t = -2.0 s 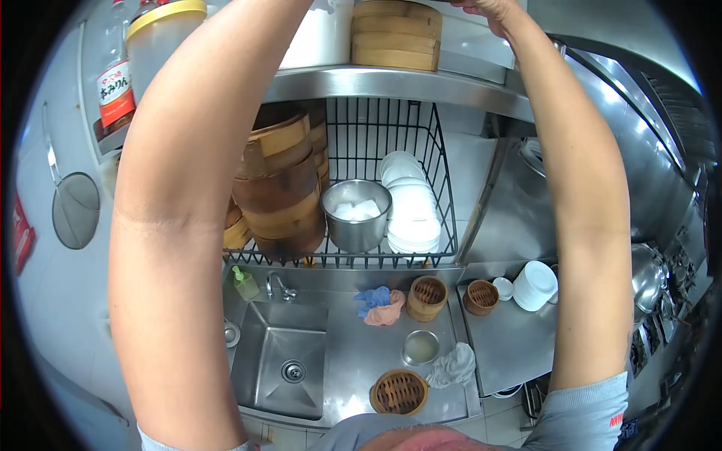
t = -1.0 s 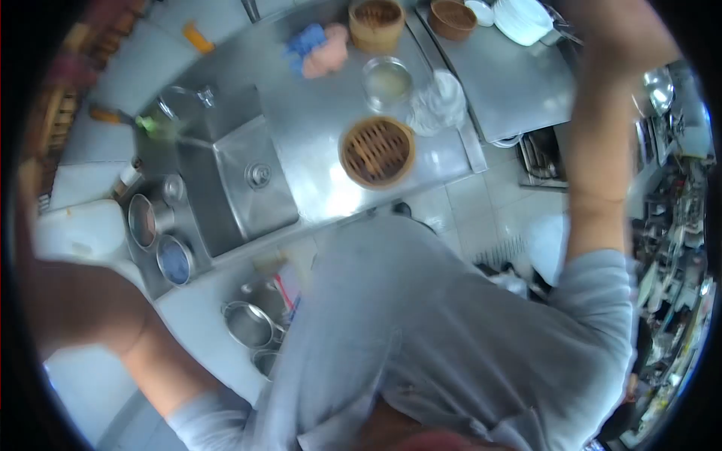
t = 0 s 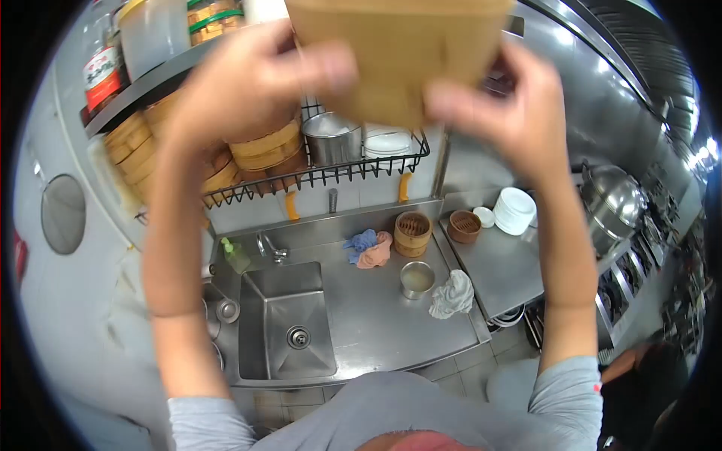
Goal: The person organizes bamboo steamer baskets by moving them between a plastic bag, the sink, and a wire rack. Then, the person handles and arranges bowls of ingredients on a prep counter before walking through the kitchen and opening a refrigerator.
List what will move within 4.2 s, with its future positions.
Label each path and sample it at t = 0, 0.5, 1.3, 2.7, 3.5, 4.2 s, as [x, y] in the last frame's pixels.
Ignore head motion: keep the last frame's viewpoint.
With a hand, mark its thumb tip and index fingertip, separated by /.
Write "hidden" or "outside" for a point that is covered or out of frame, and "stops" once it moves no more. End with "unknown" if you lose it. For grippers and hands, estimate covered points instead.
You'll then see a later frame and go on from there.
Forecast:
brown bamboo steamer stack: hidden hidden hidden outside outside [416, 413]
left hand: [348, 63]/[333, 47] [298, 28]/[296, 14] outside outside outside [389, 358]/[402, 386]
right hand: [429, 104]/[457, 52] [334, 90]/[368, 76] outside outside outside [420, 444]/[432, 427]

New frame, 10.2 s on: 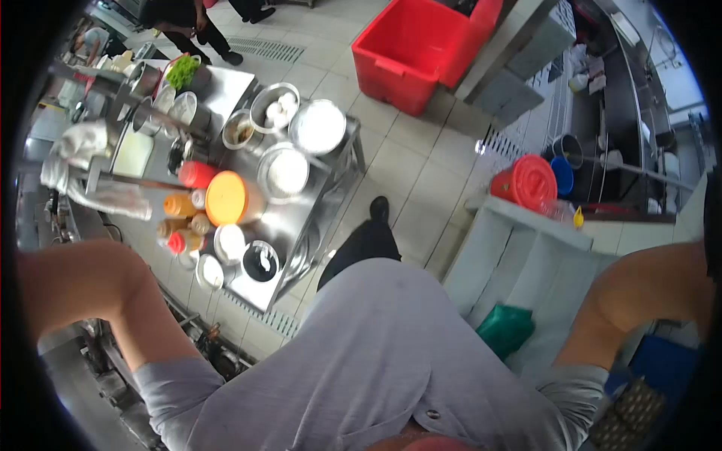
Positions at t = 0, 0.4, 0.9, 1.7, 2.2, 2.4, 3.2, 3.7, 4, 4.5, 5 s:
nearly empty steel pot: hidden [144, 111] [144, 111] [144, 111] [144, 111] [144, 111] [144, 111] [144, 111] [144, 111] [144, 112] [127, 93]
left hand: [209, 143]/[232, 54] [385, 63]/[380, 52] outside outside outside outside [166, 16]/[158, 26] [154, 54]/[151, 64] [152, 77]/[147, 85] [137, 103]/[140, 106] [123, 77]/[123, 82]
right hand: [597, 146]/[589, 115] [487, 108]/[489, 100] outside outside outside outside [203, 25]/[204, 25] [186, 38]/[188, 38] [198, 34]/[201, 33] [208, 29]/[210, 28] [210, 29]/[211, 29]

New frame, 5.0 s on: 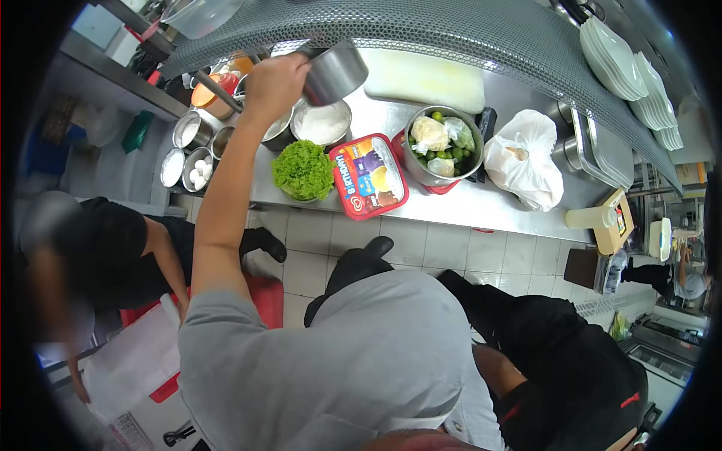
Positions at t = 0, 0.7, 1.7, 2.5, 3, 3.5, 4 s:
nearly empty steel pot: [333, 72] [225, 236] [309, 67] stops
steel pot of batter with spoon: [278, 127] [278, 127] [278, 127] [278, 127] [270, 120] [228, 151] [212, 210]
steel pot of flour: [322, 121] [322, 121] [322, 121] [322, 121] [320, 120] [343, 112] [317, 90]
left hand: [306, 69]/[300, 66] [200, 266]/[207, 262] [311, 70]/[309, 71] [224, 142]/[222, 155] [254, 132]/[256, 138] [210, 170]/[213, 172] [194, 226]/[197, 220]
right hand: [460, 314]/[461, 316] [438, 284]/[442, 287] [445, 314]/[446, 319] [412, 232]/[416, 238] [340, 125]/[355, 133] [364, 110]/[370, 118] [349, 93]/[348, 105]

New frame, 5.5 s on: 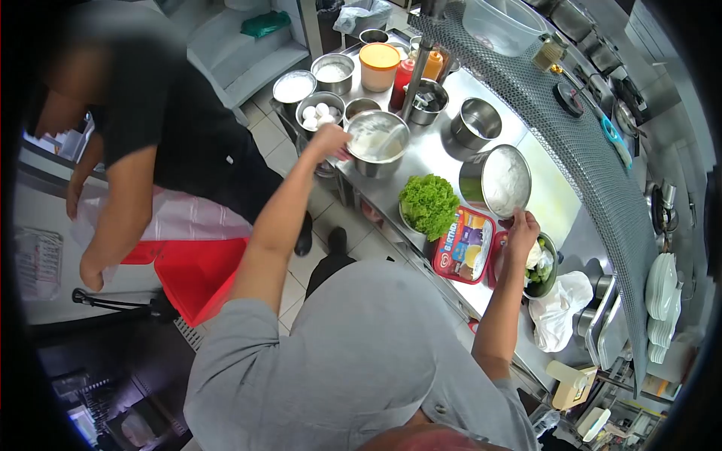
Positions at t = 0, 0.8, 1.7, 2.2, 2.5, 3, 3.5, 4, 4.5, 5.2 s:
steel pot of batter with spoon: [377, 142] [267, 61] [190, 212] [171, 201] [177, 130] [246, 15] outside outside [351, 15] [363, 81]
steel pot of flour: [496, 182] [398, 121] [362, 40] [366, 49] [370, 57] [356, 48] stops
small steel pot of brown seasoning: [361, 109] [361, 109] [361, 109] [361, 109] [361, 109] [361, 109] [361, 109] [361, 109] [366, 113] [362, 125]
left hand: [349, 136]/[349, 145] [244, 77]/[246, 81] [168, 224]/[170, 228] [148, 212]/[151, 214] [159, 133]/[160, 135] [231, 14]/[226, 16] outside outside [352, 0]/[348, 2] [363, 62]/[357, 61]
right hand: [518, 207]/[511, 212] [420, 119]/[417, 129] [363, 49]/[368, 51] [366, 53]/[372, 57] [368, 55]/[369, 61] [348, 39]/[355, 47] [348, 71]/[352, 76] [373, 71]/[375, 81] [358, 80]/[358, 87] [347, 105]/[352, 109]

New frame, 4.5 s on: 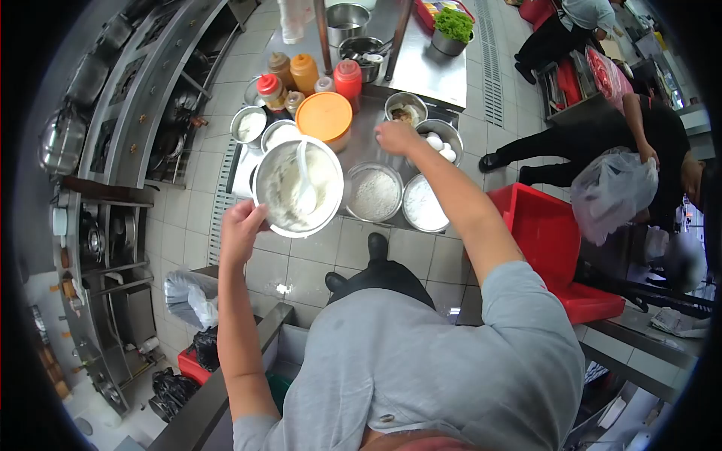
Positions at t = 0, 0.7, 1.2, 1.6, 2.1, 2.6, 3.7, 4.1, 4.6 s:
steel pot of batter with spoon: [298, 186] [382, 123] [377, 135] stops
white towel: [296, 18] [296, 18] [296, 18] [296, 18] [297, 4] [305, 9] outside stops
left hand: [264, 205]/[267, 215] [360, 133]/[359, 143] [353, 146]/[348, 152] outside outside/[282, 8] [282, 29]/[294, 16] [499, 278]/[494, 273] [506, 196]/[502, 198] [546, 118]/[543, 119]
right hand: [378, 135]/[380, 136] [435, 106]/[431, 105] [477, 158]/[477, 154] [436, 135]/[439, 124] outside [250, 32]/[269, 45] [514, 285]/[514, 281] [563, 197]/[569, 185] [579, 159]/[577, 158]

